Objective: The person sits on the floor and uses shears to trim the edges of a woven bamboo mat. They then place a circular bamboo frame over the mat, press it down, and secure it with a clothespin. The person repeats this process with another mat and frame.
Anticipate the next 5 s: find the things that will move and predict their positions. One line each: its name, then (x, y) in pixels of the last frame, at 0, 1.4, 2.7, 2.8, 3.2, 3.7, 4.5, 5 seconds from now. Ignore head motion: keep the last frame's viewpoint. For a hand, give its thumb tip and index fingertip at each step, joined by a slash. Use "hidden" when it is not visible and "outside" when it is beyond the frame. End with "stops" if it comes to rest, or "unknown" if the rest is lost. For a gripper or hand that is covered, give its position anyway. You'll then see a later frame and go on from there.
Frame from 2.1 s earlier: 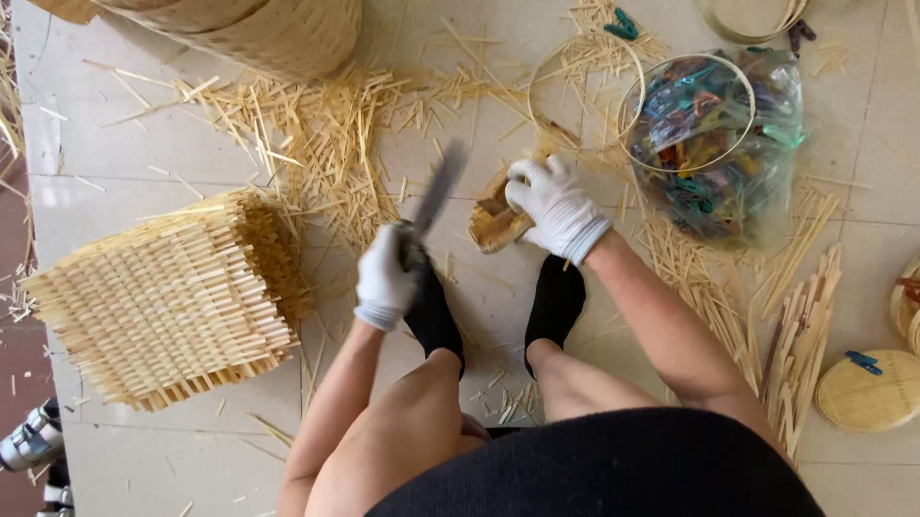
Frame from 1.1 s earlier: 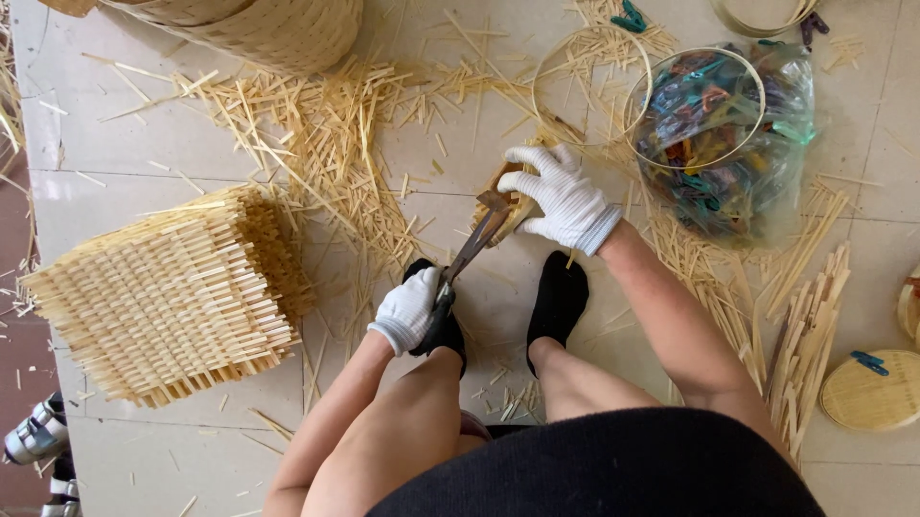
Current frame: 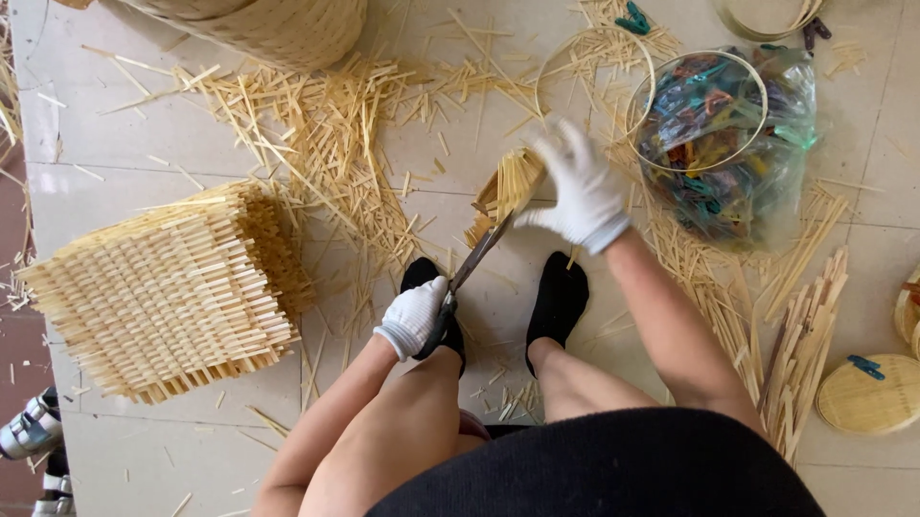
round woven bamboo mat: (515, 191) (527, 198) (530, 200) (528, 205) (525, 201) (528, 204) (519, 205) (522, 209)
left hand: (448, 305)/(440, 295) (453, 299)/(446, 294) (464, 296)/(450, 292) (471, 291)/(463, 279) (463, 298)/(450, 293) (463, 302)/(451, 295) (472, 289)/(461, 278) (466, 296)/(457, 280)
right hand: (522, 227)/(519, 142) (536, 215)/(523, 160) (534, 230)/(534, 163) (528, 229)/(530, 163) (530, 231)/(527, 160) (545, 227)/(530, 177) (525, 231)/(529, 161) (523, 233)/(521, 175)

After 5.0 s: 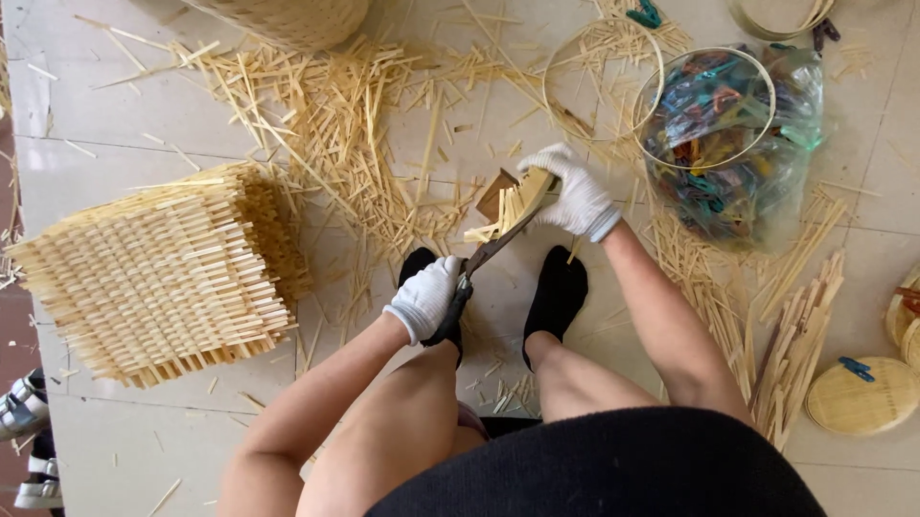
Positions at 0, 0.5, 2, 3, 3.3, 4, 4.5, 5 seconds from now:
large black shears: (470, 267) (471, 264) (472, 266) (471, 275) (466, 269) (472, 273) (436, 286) (358, 249)
round wooden template with block handle: (505, 198) (517, 189) (520, 198) (519, 202) (519, 204) (525, 198) (556, 220) (514, 199)
round woven bamboo mat: (523, 201) (537, 197) (535, 213) (539, 213) (535, 217) (541, 211) (558, 260) (516, 249)
left hand: (464, 288)/(456, 271) (462, 284)/(456, 264) (458, 286)/(451, 278) (453, 302)/(448, 298) (452, 291)/(440, 285) (459, 292)/(450, 287) (422, 306)/(410, 301) (370, 271)/(349, 267)
right hand: (524, 226)/(523, 167) (538, 218)/(537, 146) (538, 229)/(547, 183) (537, 237)/(544, 190) (534, 237)/(543, 190) (538, 229)/(554, 180) (599, 208)/(600, 195) (559, 212)/(572, 182)

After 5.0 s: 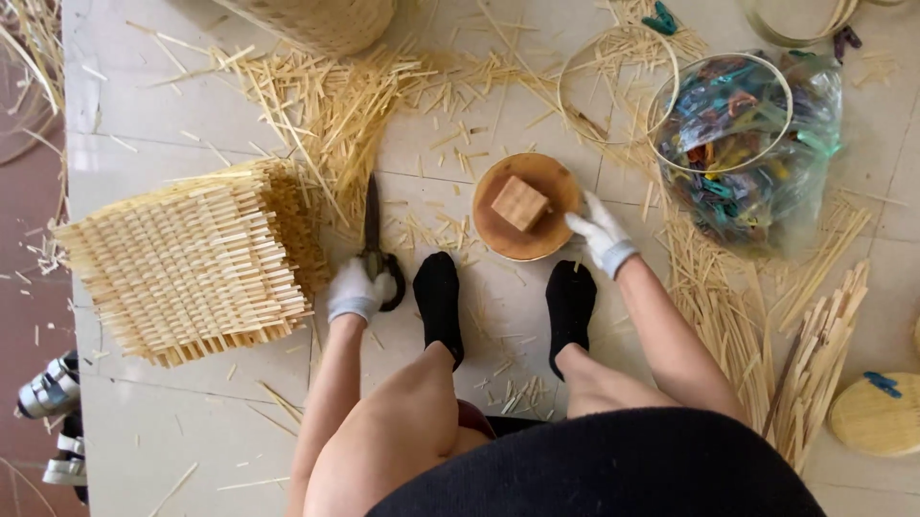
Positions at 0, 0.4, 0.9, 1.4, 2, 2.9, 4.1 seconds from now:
large black shears: (372, 247) (353, 253) stops
round wooden template with block handle: (526, 205) (491, 222) (502, 230) (496, 239) (489, 250) (355, 160) (340, 171)
round woven bamboo mat: (526, 254) hidden hidden hidden hidden (487, 239) (478, 249)
left hand: (383, 270)/(364, 266) (453, 187)/(449, 194) (483, 182)/(482, 184) (477, 198)/(478, 200) (489, 271)/(494, 218) (380, 172)/(326, 135) (461, 202)/(454, 201)
right hand: (570, 219)/(583, 190) (529, 228)/(545, 187) (531, 183)/(526, 174) (523, 198)/(515, 192) (528, 198)/(527, 200) (518, 197)/(516, 193) (491, 202)/(494, 198)

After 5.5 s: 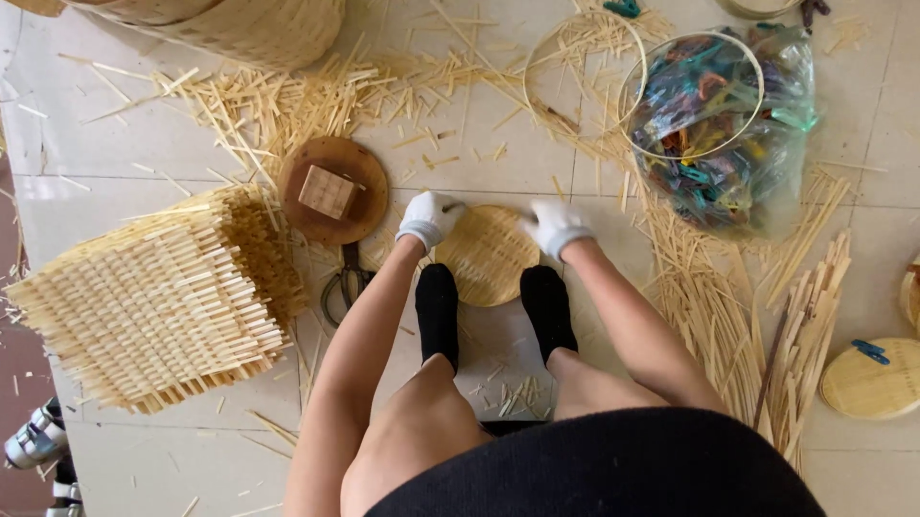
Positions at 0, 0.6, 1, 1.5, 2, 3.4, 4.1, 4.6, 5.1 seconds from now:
round woven bamboo mat: (487, 256) (492, 241) (503, 241) (503, 235) (500, 245) stops
thin bamboo rim strip: hidden hidden hidden (749, 280) (514, 210) (488, 195) (528, 214) (541, 223) (542, 217)
left hand: (462, 206)/(459, 204) (459, 203)/(455, 199) (462, 216)/(456, 210) (459, 221)/(452, 213) (452, 229)/(447, 222) (463, 212)/(458, 207) (462, 206)/(461, 205) stops
right hand: (517, 228)/(532, 225) (521, 202)/(521, 191) (710, 362)/(740, 361) (752, 334)/(759, 336) (544, 217)/(540, 211) (503, 200)/(504, 193) (583, 199)/(587, 193) (654, 151)/(671, 135) (694, 150)/(700, 144)

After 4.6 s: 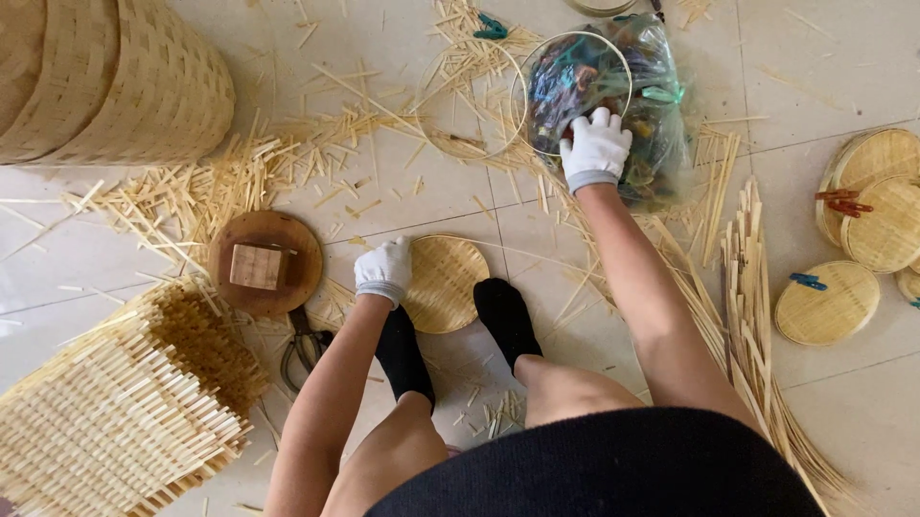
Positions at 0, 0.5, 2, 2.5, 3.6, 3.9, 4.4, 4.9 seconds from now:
round woven bamboo mat: (443, 283) (445, 278) (438, 278) (436, 267) (447, 263) (443, 269) (443, 269) (440, 261)
thin bamboo rim strip: (482, 241) (480, 235) (421, 230) (430, 218) (427, 222) (425, 227) (430, 215) (417, 218)
red clothespin: hidden (585, 132) (424, 222) (404, 224) (426, 309) (425, 320) (423, 319) (478, 299)
orange-red clothespin: hidden (569, 156) (480, 190) stops
left hand: (403, 253)/(402, 249) (403, 251)/(404, 244) (401, 251)/(401, 246) (392, 247)/(390, 246) (405, 276)/(398, 279) (401, 256)/(394, 256) (415, 246)/(417, 228) (393, 270)/(381, 265)
right hand: (561, 143)/(570, 125) (587, 137)/(592, 129) (424, 234)/(412, 214) (450, 237)/(441, 203) (460, 223)/(454, 207) (451, 229)/(447, 218) (451, 222)/(450, 219) (442, 209)/(453, 204)

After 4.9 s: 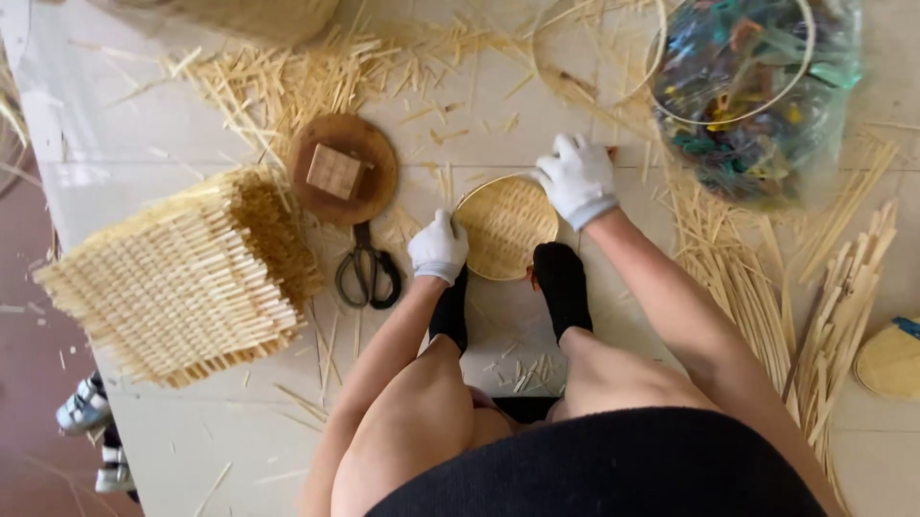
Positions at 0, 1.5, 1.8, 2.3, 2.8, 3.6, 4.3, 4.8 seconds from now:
round woven bamboo mat: (506, 227) (505, 232) (507, 232) (506, 236) (506, 247) (505, 253) (503, 255) (511, 245)
thin bamboo rim strip: (499, 177) (496, 184) (493, 183) (518, 182) (493, 200) (502, 204) (492, 206) (513, 201)
red clothespin: (533, 276) hidden hidden hidden hidden hidden (509, 208) (508, 211)
left hand: (458, 223)/(447, 215) (459, 235)/(465, 195) (463, 239)/(468, 196) (493, 191)/(499, 175) (468, 218)/(466, 211) (469, 215)/(467, 215) (468, 219)/(467, 220) (493, 205)/(498, 198)
right hand: (530, 175)/(544, 172) (521, 192)/(515, 179) (527, 187)/(522, 181) (526, 192)/(533, 171) (510, 206)/(514, 199) (518, 207)/(522, 205) (513, 216)/(514, 195) (519, 203)/(519, 197)

